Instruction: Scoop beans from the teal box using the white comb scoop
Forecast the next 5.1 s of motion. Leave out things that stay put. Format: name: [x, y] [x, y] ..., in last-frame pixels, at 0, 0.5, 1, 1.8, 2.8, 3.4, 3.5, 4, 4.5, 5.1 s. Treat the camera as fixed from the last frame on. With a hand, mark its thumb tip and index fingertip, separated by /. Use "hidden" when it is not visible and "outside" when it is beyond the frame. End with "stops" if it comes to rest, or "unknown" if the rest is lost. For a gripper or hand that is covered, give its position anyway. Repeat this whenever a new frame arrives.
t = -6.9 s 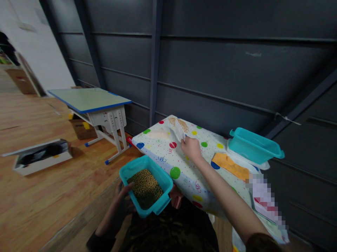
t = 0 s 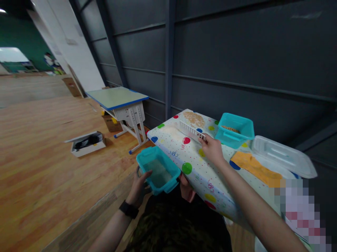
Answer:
white slotted comb scoop: [192, 133] [186, 133] [194, 131] [199, 143] [197, 142] [189, 152] [192, 145] [186, 143] [189, 135] [179, 142]
left hand: [153, 169]/[145, 164] [152, 167]/[142, 163] [153, 167]/[142, 162] [155, 167]/[144, 163] [153, 167]/[144, 162] [152, 167]/[143, 162] [152, 166]/[143, 162] [152, 164]/[141, 161] stops
right hand: [199, 139]/[195, 136] [193, 138]/[190, 138] [200, 137]/[201, 135] [205, 146]/[208, 139] [202, 143]/[208, 138] [196, 153]/[201, 145] [198, 147]/[204, 141] [191, 145]/[196, 139] [193, 137]/[199, 132] [185, 143]/[189, 135]

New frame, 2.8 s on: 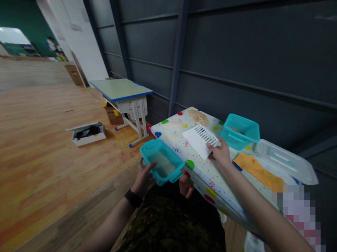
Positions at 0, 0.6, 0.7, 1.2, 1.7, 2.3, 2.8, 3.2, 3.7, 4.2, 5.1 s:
white slotted comb scoop: [201, 140] [193, 149] [197, 143] [190, 140] [193, 133] [183, 138] [182, 141] [181, 136] [181, 135] [185, 131] [192, 124]
right hand: [206, 142]/[213, 137] [200, 151]/[205, 144] [203, 146]/[209, 139] [196, 143]/[200, 137] [198, 135]/[204, 130] [190, 140]/[193, 132] [187, 144]/[195, 139] [186, 139]/[193, 134] [187, 137]/[193, 131] unknown

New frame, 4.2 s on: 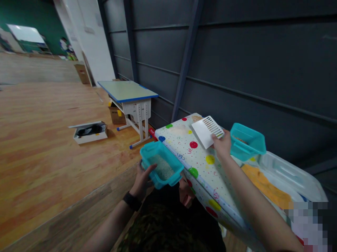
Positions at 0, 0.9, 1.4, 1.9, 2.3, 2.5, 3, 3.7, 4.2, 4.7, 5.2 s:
white slotted comb scoop: [190, 137] [196, 131] [195, 122] [194, 125] [192, 137] [200, 132] [197, 142] [197, 158] [201, 144] [194, 153] [200, 144]

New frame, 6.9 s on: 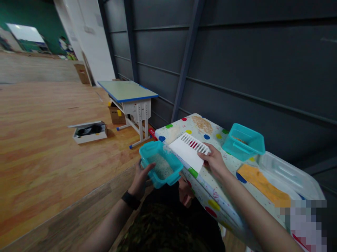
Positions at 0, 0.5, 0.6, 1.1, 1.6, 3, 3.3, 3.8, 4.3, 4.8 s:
white slotted comb scoop: [189, 150] [189, 149] [191, 146] [198, 128] [188, 123] [180, 121] [176, 119] [178, 124] [179, 126] [179, 131]
right hand: [196, 152]/[200, 145] [197, 150]/[201, 144] [197, 149]/[202, 142] [202, 133]/[207, 127] [195, 128]/[192, 124] [186, 116]/[187, 114] [181, 116]/[181, 114] [182, 120]/[183, 118] [186, 123]/[186, 122] [188, 132]/[185, 130]

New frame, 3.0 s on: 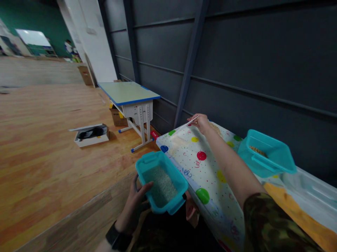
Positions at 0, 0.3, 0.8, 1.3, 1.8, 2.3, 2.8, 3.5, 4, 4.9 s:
white slotted comb scoop: [184, 126] [180, 124] [182, 130] [183, 133] [184, 138] [198, 129] [193, 143] [210, 158] [197, 177] [200, 165]
right hand: [192, 121]/[193, 118] [185, 120]/[186, 118] [187, 126]/[188, 124] [192, 129]/[192, 127] [195, 140]/[191, 138] [206, 138]/[203, 135] [204, 156]/[196, 154] [219, 168]/[222, 156] [212, 187]/[211, 168] [212, 174]/[211, 158]

